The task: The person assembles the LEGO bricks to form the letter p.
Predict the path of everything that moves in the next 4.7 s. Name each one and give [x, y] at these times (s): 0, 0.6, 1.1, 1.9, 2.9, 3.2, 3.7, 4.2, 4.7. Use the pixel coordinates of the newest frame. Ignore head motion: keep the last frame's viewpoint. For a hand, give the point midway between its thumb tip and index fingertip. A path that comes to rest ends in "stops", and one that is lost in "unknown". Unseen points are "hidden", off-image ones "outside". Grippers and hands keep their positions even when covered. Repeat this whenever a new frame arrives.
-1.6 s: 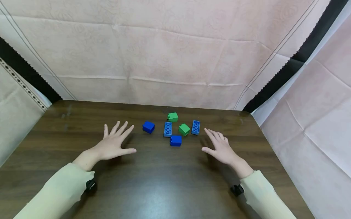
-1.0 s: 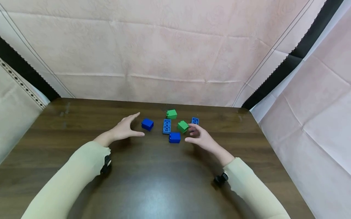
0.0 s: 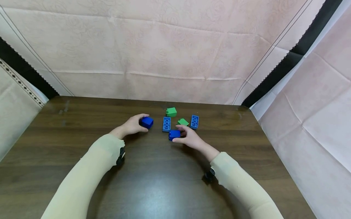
dark blue square brick: [148, 122] [149, 126] [150, 129] [150, 134] [154, 139] [156, 141] [163, 144] [164, 145] [165, 147]
dark blue square brick: [174, 135] [174, 135] [175, 136] [176, 136] [175, 135] [174, 134] [172, 135] [168, 137] [167, 139]
left hand: [147, 122] [148, 126] [150, 129] [151, 136] [153, 140] [155, 141] [163, 145] stops
right hand: [173, 133] [171, 135] [172, 136] [174, 135] [174, 134] [172, 134] [170, 135] [166, 137] [165, 139]

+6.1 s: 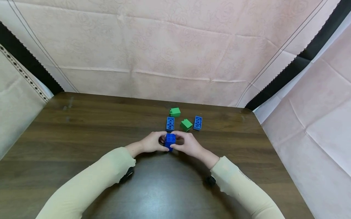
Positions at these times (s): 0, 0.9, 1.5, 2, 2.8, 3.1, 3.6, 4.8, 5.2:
right hand: [169, 141] [165, 138] [169, 139] [169, 140] [171, 127] [170, 125] [168, 126] [173, 122] [174, 122]

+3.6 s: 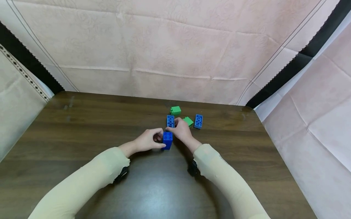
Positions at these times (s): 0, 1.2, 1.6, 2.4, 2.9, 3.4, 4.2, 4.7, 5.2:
long light blue brick: [171, 122] [173, 121] [175, 122] [183, 124] [185, 124] [184, 125] [180, 131] [178, 132] [177, 134]
right hand: [169, 125] [174, 121] [175, 121] [181, 119] [182, 121] [180, 123] [174, 130] [171, 132] [170, 134]

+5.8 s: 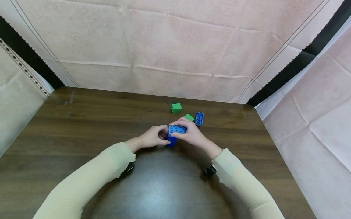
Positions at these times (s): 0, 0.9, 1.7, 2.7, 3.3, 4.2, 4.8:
right hand: [170, 129] [174, 131] [177, 131] [179, 132] [182, 132] [187, 117] [185, 118]

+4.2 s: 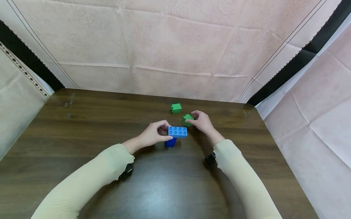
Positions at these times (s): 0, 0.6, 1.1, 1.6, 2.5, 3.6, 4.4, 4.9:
green square brick: [188, 120] [187, 120] [188, 119] [189, 116] [186, 115] [179, 120] [175, 123] [175, 125]
right hand: [187, 117] [185, 119] [187, 117] [188, 114] [185, 114] [178, 118] [174, 123] [174, 125]

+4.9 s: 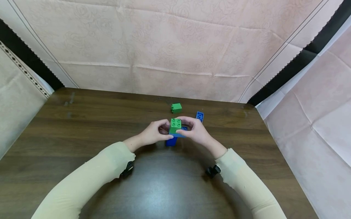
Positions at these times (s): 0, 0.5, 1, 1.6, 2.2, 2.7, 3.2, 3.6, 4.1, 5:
right hand: [174, 125] [174, 125] [172, 124] [172, 124] [173, 125] [173, 125] [173, 126] [173, 126] [182, 111] [175, 106]

